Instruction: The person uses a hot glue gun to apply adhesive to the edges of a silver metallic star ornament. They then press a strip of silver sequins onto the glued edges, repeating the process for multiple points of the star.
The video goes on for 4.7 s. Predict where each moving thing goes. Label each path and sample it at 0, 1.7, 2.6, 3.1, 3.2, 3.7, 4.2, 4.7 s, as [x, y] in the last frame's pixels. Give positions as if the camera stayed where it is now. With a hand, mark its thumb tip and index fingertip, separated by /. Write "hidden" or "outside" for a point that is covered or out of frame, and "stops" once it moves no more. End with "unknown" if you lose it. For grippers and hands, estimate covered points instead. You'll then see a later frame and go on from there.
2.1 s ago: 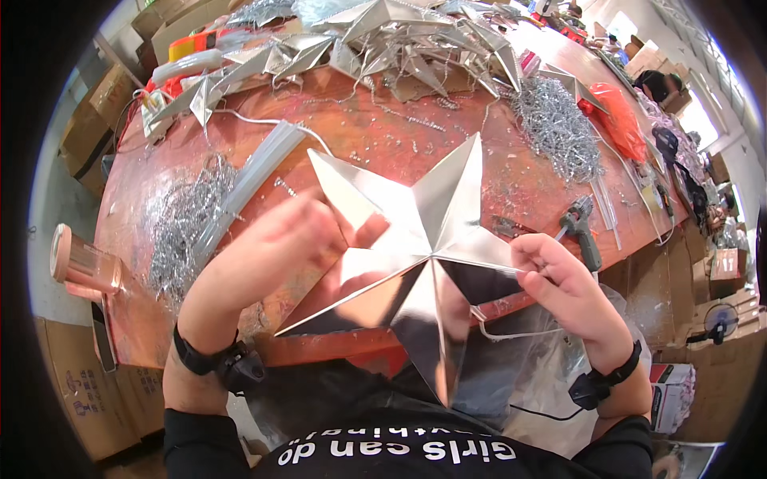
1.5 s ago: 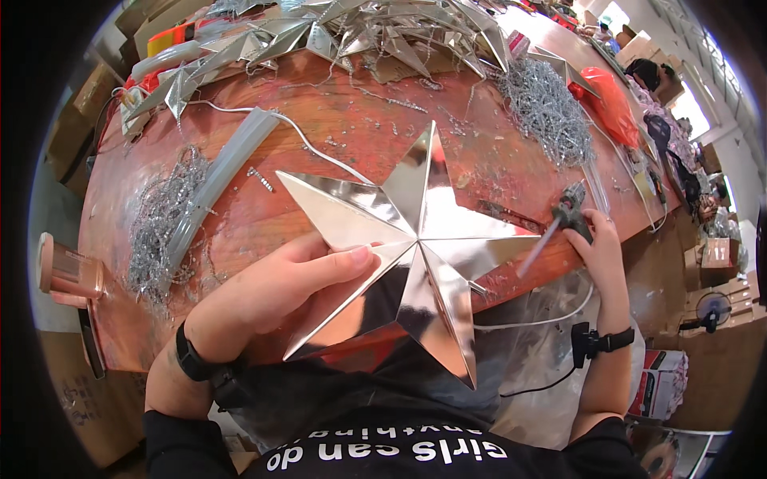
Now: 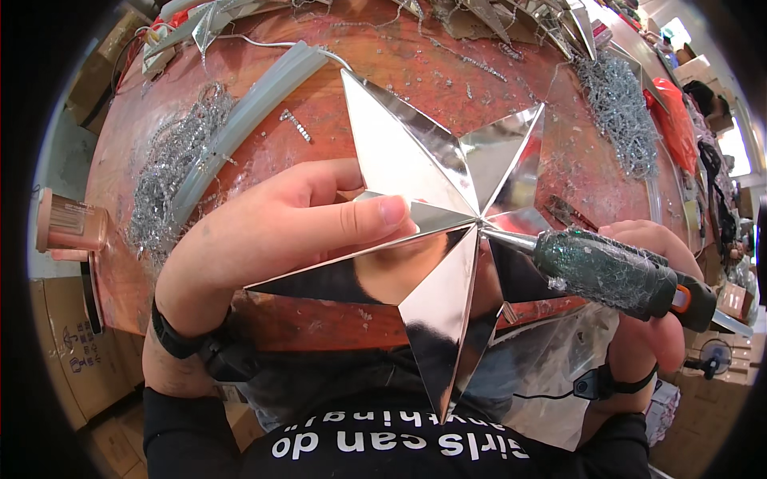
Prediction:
silver metallic star ornament: [479, 220] [482, 210] [485, 192] [426, 220] [429, 239] [447, 225] stops
dark green hot glue gun: [611, 275] [559, 409] [543, 442] [641, 243] [650, 217] [626, 208] stops
left hand: [405, 211]/[424, 208] [402, 201]/[413, 195] [381, 180]/[389, 185] [348, 300]/[374, 283] [374, 323]/[405, 309] outside/[351, 464] [248, 288]/[238, 282] unknown
right hand: [686, 333]/[615, 254] [583, 378]/[595, 363] [573, 407]/[579, 395] [634, 264]/[642, 245] [639, 240]/[655, 219] [659, 248]/[665, 223] [694, 319]/[699, 292] unknown

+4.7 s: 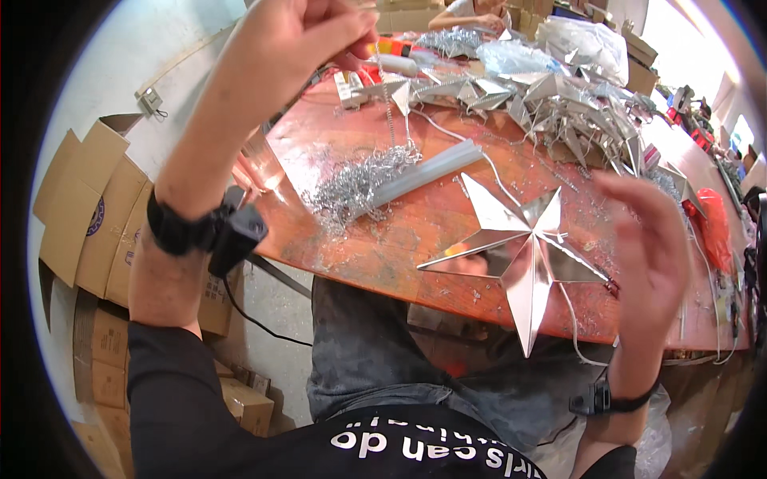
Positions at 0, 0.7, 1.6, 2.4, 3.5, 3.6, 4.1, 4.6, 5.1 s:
silver sequin strip: [387, 102] [615, 146] [572, 291] [528, 279] [566, 281] [565, 280] [590, 285] [583, 303] [571, 286]
left hand: [366, 14]/[376, 4] outside/[539, 4] [531, 265]/[526, 254] [492, 254]/[486, 250] [509, 252]/[510, 246] [510, 254]/[512, 250] [534, 253]/[548, 249] [543, 302]/[543, 302] [534, 271]/[534, 259]
right hand: [618, 219]/[619, 183] [656, 170]/[628, 157] [580, 356]/[591, 346] [544, 326]/[548, 335] [578, 328]/[588, 322] [582, 324]/[591, 319] [595, 320]/[592, 325] [602, 326]/[603, 327] [606, 325]/[604, 309]

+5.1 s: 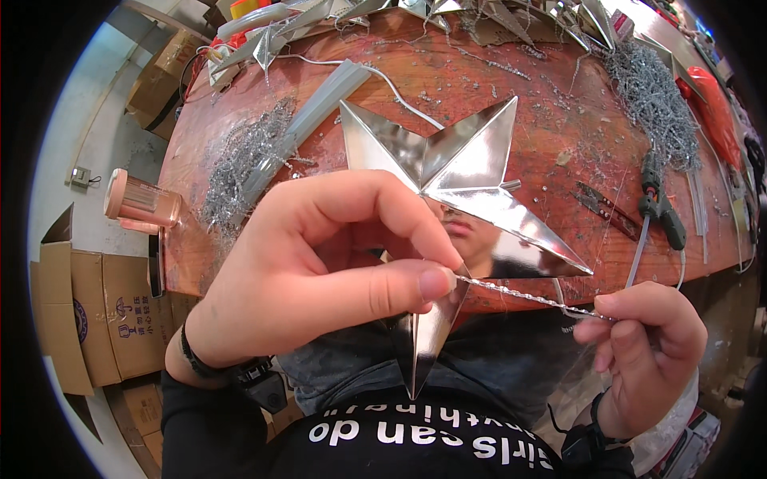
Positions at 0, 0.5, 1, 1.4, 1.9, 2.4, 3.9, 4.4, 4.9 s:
silver sequin strip: [527, 297] [517, 290] [501, 289] [501, 257] [506, 253] [508, 248] [476, 254] [490, 251] [488, 254]
left hand: [436, 283]/[435, 257] [425, 251]/[434, 227] [398, 229]/[387, 156] [407, 210]/[405, 147] [368, 186]/[392, 142] [360, 215]/[415, 188] [349, 199]/[406, 186] [358, 203]/[407, 194] [362, 211]/[403, 188]
right hand: [607, 332]/[603, 307] [595, 337]/[603, 315] [578, 335]/[582, 326] [586, 307]/[582, 286] [591, 295]/[585, 273] [591, 288]/[592, 267] [598, 284]/[603, 260] [600, 284]/[595, 241] [563, 291]/[550, 245]

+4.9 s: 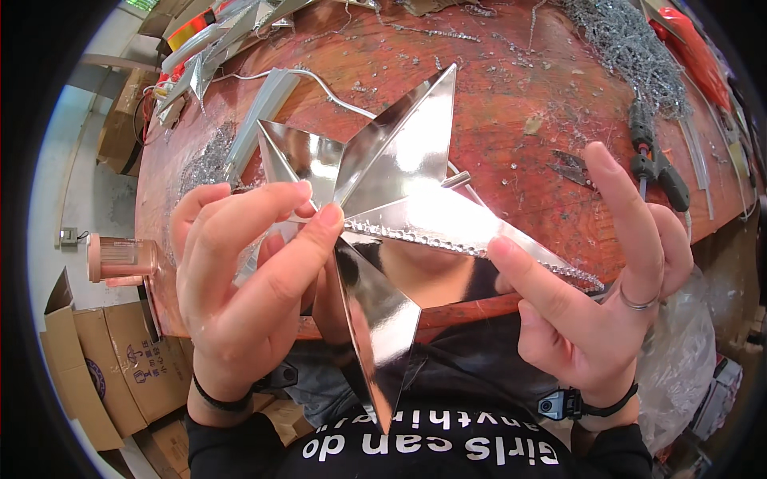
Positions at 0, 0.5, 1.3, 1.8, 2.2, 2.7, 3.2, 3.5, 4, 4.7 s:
silver metallic star ornament: [342, 223] [337, 220] [283, 240] stops
dark green hot glue gun: [647, 150] [646, 148] [728, 142] [705, 175] [741, 185] [613, 355] [492, 318] [507, 300] [500, 355] [503, 414]
silver sequin strip: [461, 249] [479, 247] [490, 249] stops
left hand: [286, 248]/[320, 216] [285, 284]/[325, 221] [309, 355]/[260, 301] [388, 319]/[426, 379] [373, 339]/[379, 427] [199, 141]/[190, 116] [216, 151]/[214, 130] [212, 153]/[220, 135] [210, 154]/[222, 132] [220, 161]/[222, 133]
right hand: [544, 298]/[521, 244] [658, 203]/[663, 154] [717, 185]/[715, 149] [699, 213]/[690, 188] [719, 219]/[725, 188] outside/[650, 294] [517, 467]/[586, 275] [519, 365]/[586, 261] [506, 424]/[589, 298] [543, 387]/[576, 350]

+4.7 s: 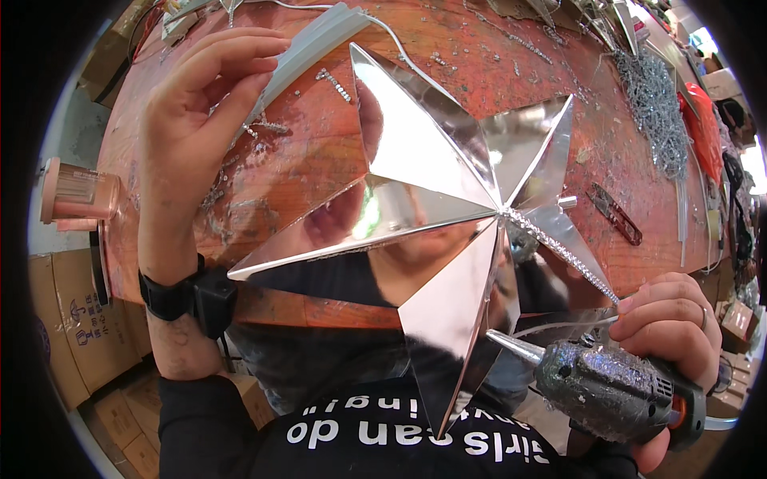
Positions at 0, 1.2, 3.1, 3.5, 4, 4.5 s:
silver metallic star ornament: [501, 212] [501, 212] [504, 130] [498, 127] [481, 149] [454, 157]
dark green hot glue gun: [611, 392] [569, 444] [652, 211] stops
left hand: [255, 81]/[273, 45] [253, 68]/[256, 52] [173, 243]/[161, 235] [133, 235]/[142, 229] unknown
right hand: [616, 373]/[633, 346] [584, 411]/[601, 390] [464, 400]/[572, 284] [481, 346]/[508, 295] outside/[655, 400] unknown

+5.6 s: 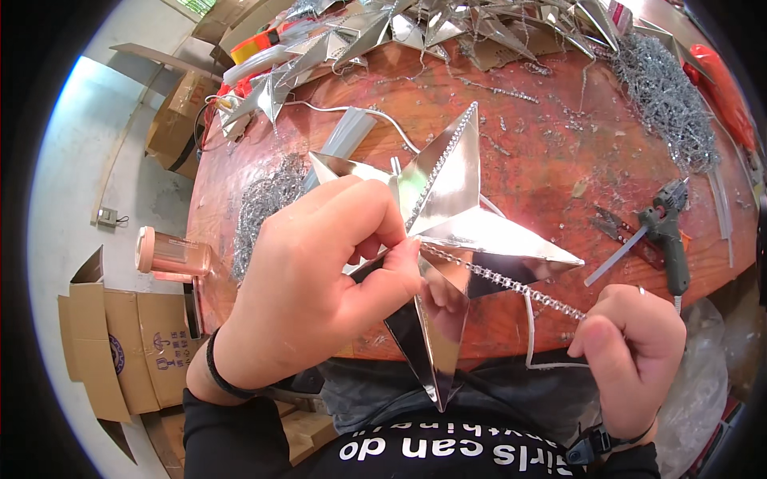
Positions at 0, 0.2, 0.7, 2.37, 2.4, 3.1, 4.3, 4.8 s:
dark green hot glue gun: [666, 223] [666, 223] [666, 223] [666, 223] [666, 223] [666, 223] [666, 223] [707, 224]
silver sequin strip: [509, 283] [506, 283] [504, 266] [497, 254] [496, 254] [500, 254] [510, 250] [510, 250]
left hand: [402, 247]/[377, 252] [399, 241]/[373, 246] [377, 266]/[379, 217] [421, 313]/[396, 234] [421, 312]/[395, 234] [408, 290]/[395, 235] [160, 256]/[153, 230] [272, 192]/[265, 176]
right hand: [571, 326]/[582, 342] [554, 330]/[574, 344] [587, 291]/[595, 311] [587, 257]/[597, 271] [587, 258]/[597, 271] [549, 297]/[536, 254] [693, 248]/[699, 235] [709, 244]/[719, 227]

